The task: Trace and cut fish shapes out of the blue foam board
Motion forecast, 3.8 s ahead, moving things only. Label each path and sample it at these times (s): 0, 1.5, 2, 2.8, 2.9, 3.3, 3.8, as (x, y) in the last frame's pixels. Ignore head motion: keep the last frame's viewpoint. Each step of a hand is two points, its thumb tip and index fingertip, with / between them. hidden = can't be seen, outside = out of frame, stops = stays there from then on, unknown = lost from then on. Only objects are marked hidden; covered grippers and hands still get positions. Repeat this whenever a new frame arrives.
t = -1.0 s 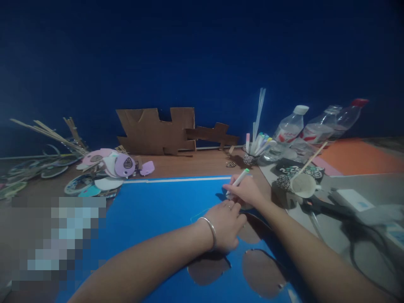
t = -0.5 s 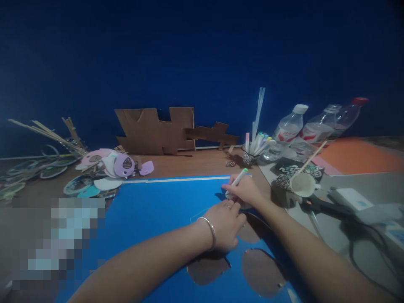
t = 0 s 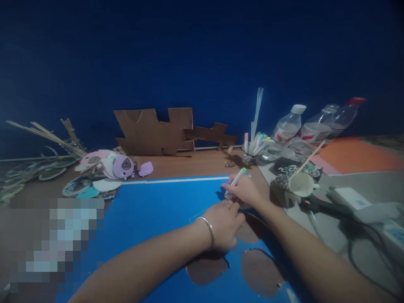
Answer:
white marker with green end: (237, 179) (240, 176) (242, 174) (245, 173) (247, 172) (250, 171) (255, 171)
white teardrop template: (227, 196) (230, 197) (232, 198) (235, 198) (237, 198) stops
left hand: (237, 238)/(237, 221) (239, 235)/(238, 218) (240, 234)/(240, 214) (239, 235)/(241, 213) stops
right hand: (224, 185)/(231, 189) (231, 181)/(236, 185) (233, 179)/(238, 184) (237, 177)/(241, 182) (237, 177)/(242, 182) (241, 176)/(245, 181) (245, 176)/(249, 181)

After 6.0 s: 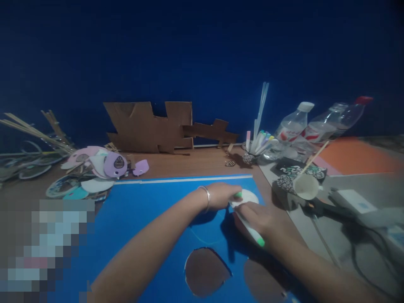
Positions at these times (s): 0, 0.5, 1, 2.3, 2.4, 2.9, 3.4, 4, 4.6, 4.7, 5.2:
white marker with green end: (251, 230) (244, 226) (244, 223) (253, 228) (255, 229) (262, 228) (265, 224) (263, 224) (268, 222) (270, 223) (278, 220)
green marker cap: (239, 194) (238, 193) (238, 193) (240, 195) (240, 195) (242, 200) (242, 205) (241, 201) (241, 203) stops
left hand: (227, 201)/(236, 200) (226, 200)/(235, 200) (228, 201)/(235, 201) (232, 202)/(237, 201) (231, 201)/(236, 200) (229, 205)/(237, 205) (228, 211)/(237, 207) (226, 208)/(237, 205) (227, 211)/(236, 207) stops
right hand: (240, 211)/(243, 218) (237, 209)/(237, 215) (237, 211)/(236, 214) (243, 213)/(248, 222) (243, 213)/(250, 223) (248, 215)/(252, 220) (249, 216)/(251, 217) (249, 216)/(250, 217) (252, 218)/(255, 218) (252, 218)/(256, 219) (260, 217)/(262, 218)

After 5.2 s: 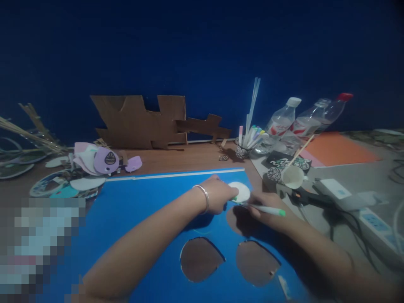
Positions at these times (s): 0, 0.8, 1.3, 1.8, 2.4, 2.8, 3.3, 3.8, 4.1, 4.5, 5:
white marker with green end: (267, 210) (271, 201) (274, 194) (276, 189) (275, 186) (272, 181) (262, 174) (265, 175) (274, 184) (276, 192) (249, 170)
left hand: (220, 204)/(228, 202) (220, 204)/(227, 202) (219, 204)/(227, 202) (219, 205)/(227, 202) (220, 204)/(228, 202) (219, 204)/(227, 202) (219, 205)/(227, 203) (220, 205)/(227, 204) (219, 204)/(227, 203) (219, 204)/(227, 204) (241, 219)/(241, 212)
right hand: (251, 208)/(253, 209) (257, 201)/(258, 203) (258, 195)/(260, 199) (258, 189)/(264, 194) (259, 187)/(265, 191) (255, 180)/(261, 185) (246, 175)/(252, 179) (250, 178)/(258, 181) (258, 186)/(264, 190) (261, 192)/(265, 196) (239, 177)/(236, 176)

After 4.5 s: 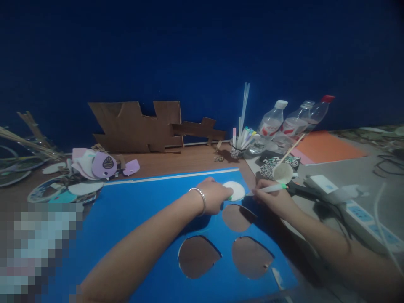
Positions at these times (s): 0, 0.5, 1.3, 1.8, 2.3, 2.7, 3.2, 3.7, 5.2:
white marker with green end: (268, 189) (241, 169) (211, 182) (209, 181) (210, 176) (215, 170) (233, 160) (293, 169) (251, 188)
white teardrop template: (234, 190) (235, 190) (228, 197) (225, 197) (223, 196) (223, 194) (228, 193) (236, 192) (173, 168)
left hand: (215, 203)/(223, 202) (236, 217)/(237, 210) (248, 227)/(249, 222) (250, 225)/(252, 219) (249, 222)/(252, 217) (249, 222)/(250, 219) (242, 214)/(243, 209) (238, 201)/(229, 184) (218, 189)/(213, 192)
right hand: (254, 190)/(258, 194) (233, 176)/(230, 175) (210, 192)/(221, 197) (209, 191)/(219, 194) (208, 186)/(219, 191) (211, 179)/(214, 184) (225, 165)/(224, 166) (281, 166)/(275, 168) (244, 188)/(238, 186)

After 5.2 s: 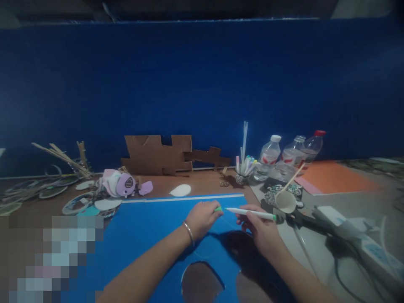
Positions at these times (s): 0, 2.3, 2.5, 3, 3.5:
white marker with green end: (252, 214) (189, 192) stops
crumpled black patterned paper cup: (283, 189) (283, 189) (283, 189) (287, 187) (309, 173)
left hand: (222, 212)/(218, 216) (182, 192)/(183, 187) stops
right hand: (246, 212)/(241, 211) (291, 223)/(291, 227) (283, 215)/(288, 221) (290, 186)/(293, 194) (315, 179)/(312, 182)

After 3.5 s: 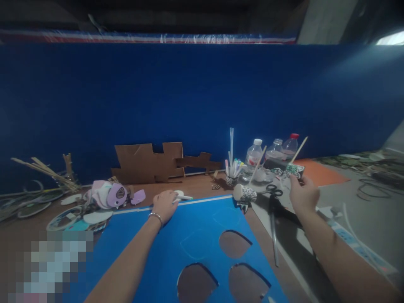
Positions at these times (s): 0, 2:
patterned paper cup with wooden stick: (244, 194) (230, 190)
crumpled black patterned paper cup: (287, 171) (184, 192)
left hand: (177, 200)/(178, 196) (178, 192)/(174, 177)
right hand: (292, 176)/(291, 178) (244, 185)/(241, 189)

